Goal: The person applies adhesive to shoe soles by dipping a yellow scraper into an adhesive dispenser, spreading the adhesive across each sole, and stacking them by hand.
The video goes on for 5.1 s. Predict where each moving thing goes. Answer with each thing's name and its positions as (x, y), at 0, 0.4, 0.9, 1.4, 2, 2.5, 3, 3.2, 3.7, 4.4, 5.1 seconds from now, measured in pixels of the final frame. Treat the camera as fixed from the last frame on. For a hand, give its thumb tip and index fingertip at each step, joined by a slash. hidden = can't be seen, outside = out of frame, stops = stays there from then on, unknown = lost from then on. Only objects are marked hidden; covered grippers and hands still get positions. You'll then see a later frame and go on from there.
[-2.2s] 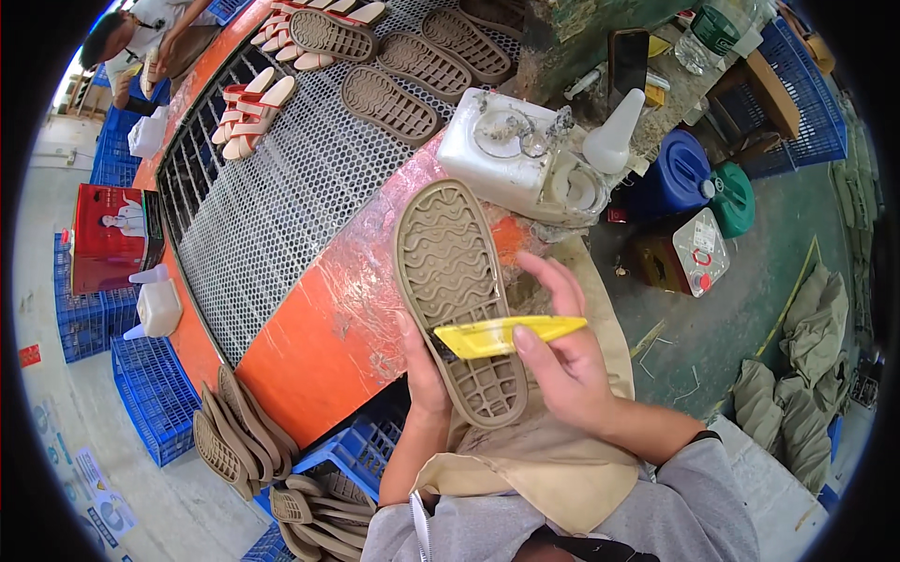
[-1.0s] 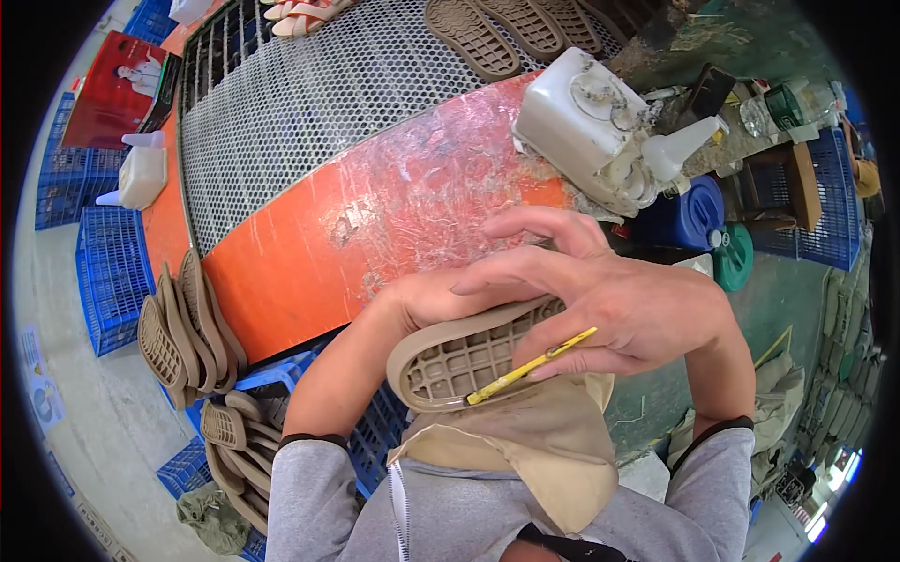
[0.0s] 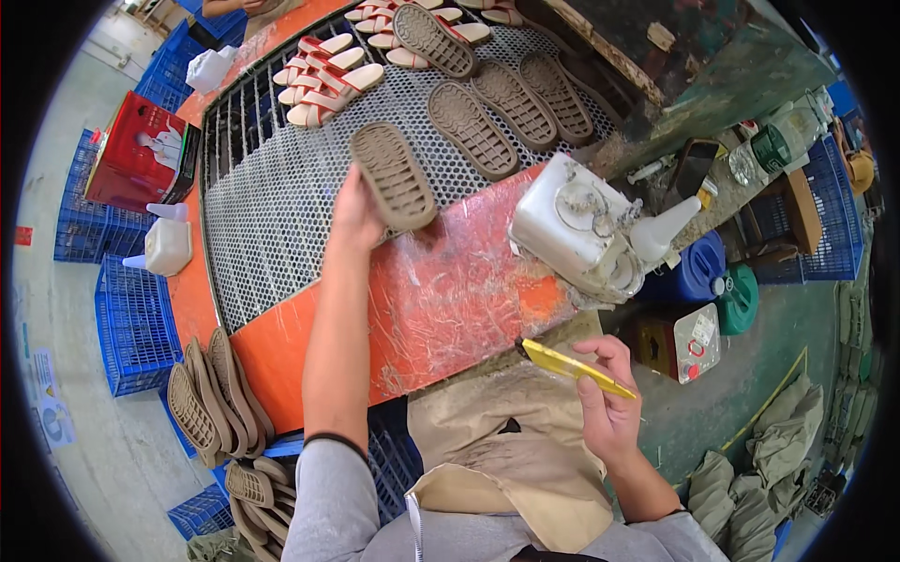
yellow scraper brush: (577, 368) (581, 354) (552, 355) (669, 300) (646, 280) (582, 362) (524, 370) (523, 418) (517, 487) (604, 446) (646, 279)
brown shoe sole: (394, 176) (431, 146) stops
brown shoe sole: (193, 414) (193, 414) (188, 411) (325, 330) (402, 336) (460, 330) (483, 340) (486, 345) (510, 392) (525, 433) (455, 332)
left hand: (358, 162)/(385, 151) (362, 189)/(358, 188) (155, 406)/(156, 412) (328, 369)/(299, 312) (429, 373)/(401, 339) (502, 358)/(470, 305) (432, 360)/(446, 305) (435, 361)/(443, 305) (466, 390)/(495, 331) (502, 400)/(549, 400) (394, 316)/(441, 281)
right hand: (572, 389)/(563, 372) (586, 370)/(576, 354) (566, 364)/(555, 351) (669, 308)/(666, 301) (651, 286)/(648, 290) (604, 358)/(585, 342) (538, 374)/(517, 369) (531, 422)/(519, 418) (530, 489)/(512, 486) (611, 442)/(603, 444) (653, 285)/(650, 289)

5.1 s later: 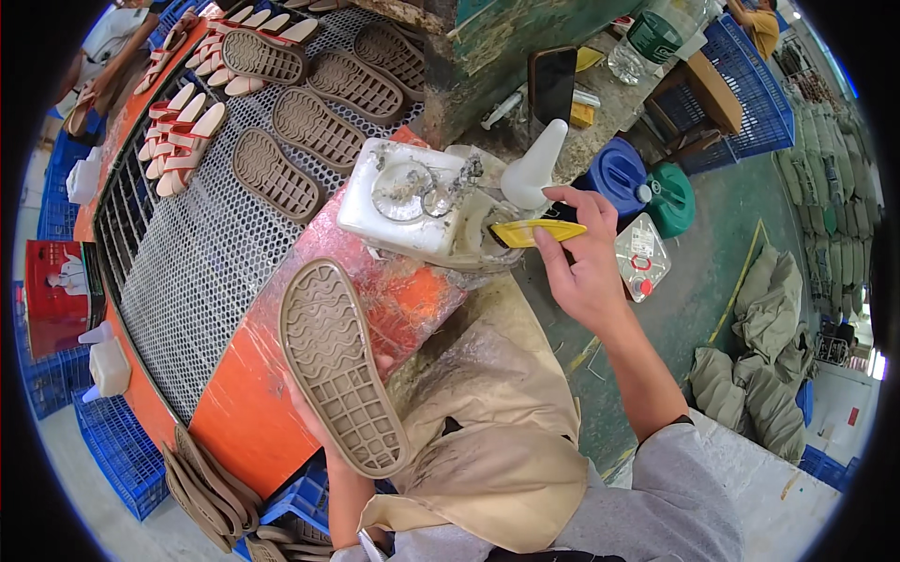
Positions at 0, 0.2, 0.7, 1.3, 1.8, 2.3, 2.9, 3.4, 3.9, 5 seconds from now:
yellow scraper brush: (537, 232) (576, 240) (415, 365) (450, 448) (429, 513) (456, 480) (467, 419) (482, 339) (485, 342) (563, 249)
brown shoe sole: (342, 367) (346, 364) (388, 377) (364, 372) (421, 432) (429, 443) (396, 391) (260, 350) (259, 198) (259, 198)
brown shoe sole: hidden hidden (192, 515) (192, 515) (192, 515) (192, 515) (192, 515) (192, 515) (192, 515) (317, 369)
left hand: (284, 370)/(314, 317) (288, 373)/(324, 317) (320, 383)/(350, 330) (309, 385)/(351, 326) (369, 406)/(395, 356) (425, 421)/(453, 378) (360, 355)/(403, 332) (238, 338)/(260, 293) (228, 226)/(240, 225) (299, 376)/(283, 348)
right hand: (547, 237)/(545, 241) (576, 250)/(568, 265) (430, 369)/(414, 370) (459, 450)/(443, 445) (439, 514)/(425, 508) (470, 481)/(450, 471) (480, 417)/(456, 407) (496, 352)/(480, 342) (498, 354)/(483, 356) (566, 259)/(563, 254)

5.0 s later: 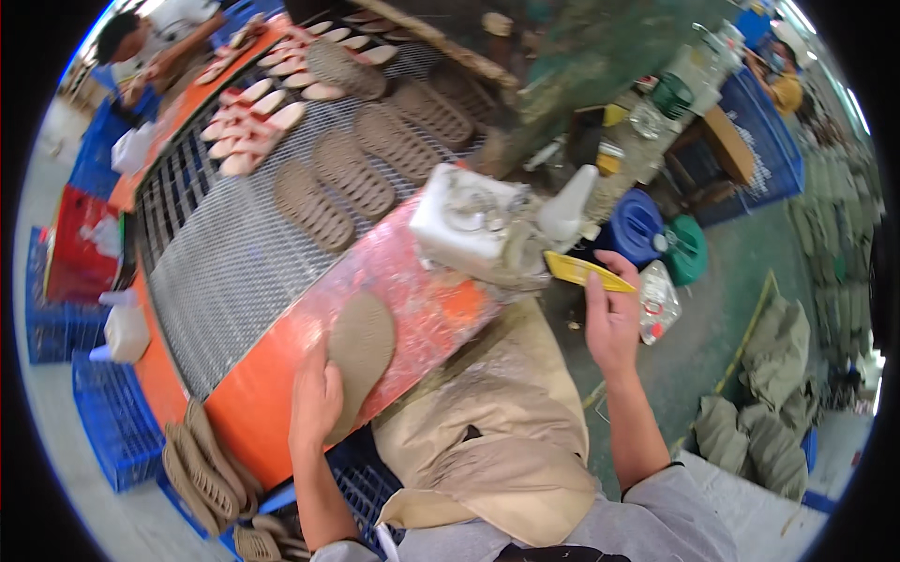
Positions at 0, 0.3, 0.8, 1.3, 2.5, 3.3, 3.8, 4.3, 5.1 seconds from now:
yellow scraper brush: (588, 274) (571, 264) (592, 270) (454, 367) (452, 477) (545, 417) (576, 261) (595, 284) (474, 398)
brown shoe sole: (354, 362) (368, 352) (307, 382) (406, 369) (437, 388) (474, 425) (380, 353) (388, 351) (427, 357)
left hand: (337, 365)/(325, 339) (376, 381)/(336, 341) (354, 412)/(318, 381) (439, 374)/(392, 336) (386, 394)/(413, 341) (472, 474)/(490, 377) (322, 358)/(352, 326) (332, 361)/(368, 329) (366, 368)/(406, 322)
right hand: (590, 282)/(588, 278) (575, 269)/(577, 273) (593, 277)/(588, 276) (472, 368)/(449, 364) (464, 475)/(448, 472) (557, 414)/(542, 415) (583, 267)/(577, 267) (596, 289)/(583, 283) (480, 402)/(467, 397)

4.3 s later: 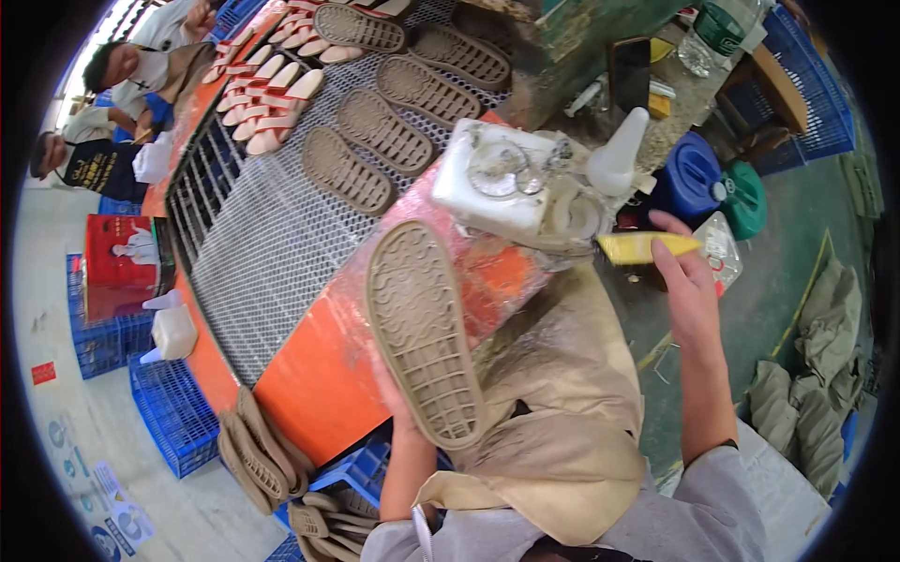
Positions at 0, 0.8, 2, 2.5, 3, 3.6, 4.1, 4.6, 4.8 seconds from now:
yellow scraper brush: (648, 247) (510, 391) (503, 454) (572, 357) (546, 344) (525, 318) (516, 338) (575, 313) (636, 248)
brown shoe sole: (422, 333) (454, 342) (489, 437) (489, 393) (314, 241) (291, 76) stops
brown shoe sole: hidden (239, 478) (239, 478) (239, 478) (239, 478) (239, 478) (237, 478) (187, 436) (330, 374)
left hand: (365, 347)/(401, 307) (395, 359)/(436, 304) (496, 385)/(521, 340) (468, 356)/(499, 347) (284, 240)/(307, 214) (241, 155)/(254, 157) (242, 444)/(239, 454) (216, 450)/(207, 441) (306, 388)/(304, 363)
right hand: (650, 253)/(635, 246) (516, 396)/(502, 389) (512, 462)/(502, 448) (579, 381)/(556, 371) (549, 364)/(537, 350) (534, 333)/(525, 323) (526, 349)/(517, 344) (581, 325)/(574, 310) (637, 261)/(636, 243)

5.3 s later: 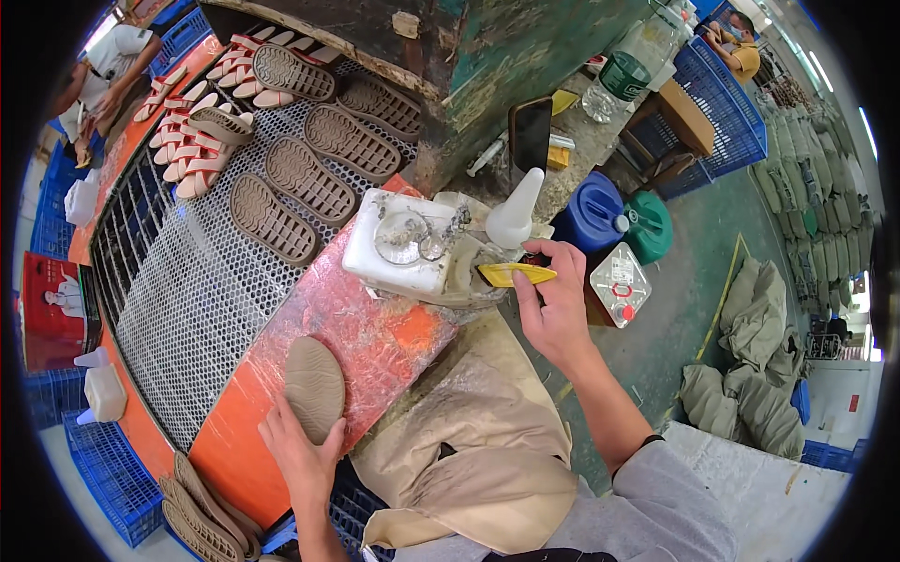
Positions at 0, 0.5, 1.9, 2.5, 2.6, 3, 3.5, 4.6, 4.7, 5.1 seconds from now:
yellow scraper brush: (516, 274) (537, 317) (419, 517) (495, 474) (504, 457) (541, 284) (552, 275) (449, 488) (446, 499) (423, 513)
brown shoe sole: (314, 393) (294, 422) (396, 447) (428, 479) (430, 472) (329, 399) (336, 391) (365, 422) (391, 426) (427, 482)
left hand: (325, 423)/(280, 392) (352, 420)/(308, 392) (360, 458)/(363, 391) (454, 508)/(443, 421) (459, 503)/(450, 415) (294, 415)/(299, 380) (301, 410)/(325, 362) (324, 431)/(362, 382) (335, 419)/(369, 376) (423, 439)/(448, 413)
right hand: (523, 276)/(523, 280) (550, 320)/(534, 310) (428, 517)/(420, 513) (501, 475)/(489, 466) (512, 457)/(501, 450) (541, 300)/(541, 302) (557, 282)/(549, 293) (456, 492)/(443, 486) (454, 498)/(442, 495) (436, 516)/(421, 506)

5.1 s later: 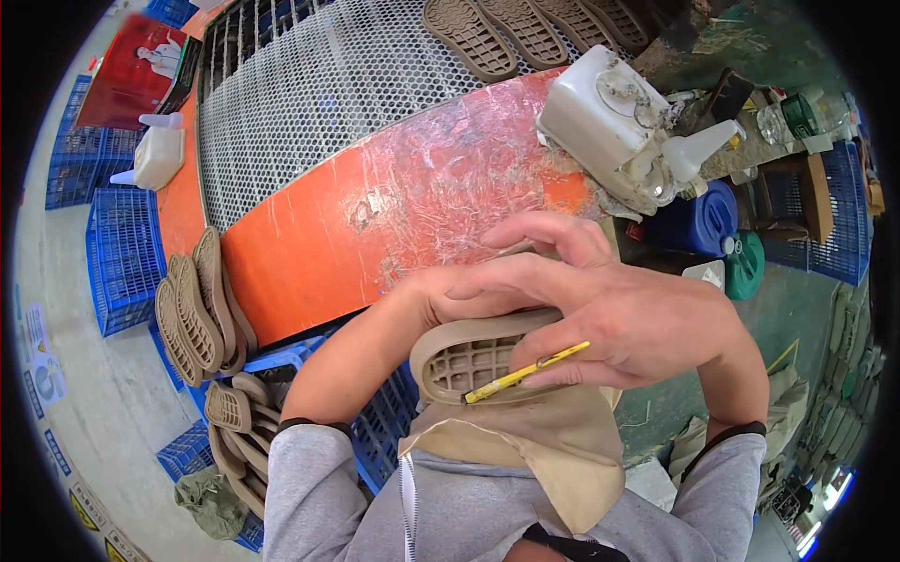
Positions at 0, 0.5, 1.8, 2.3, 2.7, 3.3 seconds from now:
yellow scraper brush: (526, 372) (628, 346) (591, 239) (568, 265) (625, 259) (691, 221)
brown shoe sole: (503, 354) (524, 332) outside stops
brown shoe sole: (176, 332) (176, 332) (176, 332) (172, 329) (299, 171) (398, 170)
left hand: (527, 303)/(567, 288) (550, 273)/(558, 302) (354, 42)/(350, 32) (199, 300)/(187, 319) (295, 217)/(294, 164) (404, 234)/(361, 170)
right hand: (543, 381)/(525, 362) (631, 342)/(611, 331) (592, 252)/(580, 244) (578, 277)/(565, 270) (629, 274)/(617, 267) (690, 230)/(688, 222)

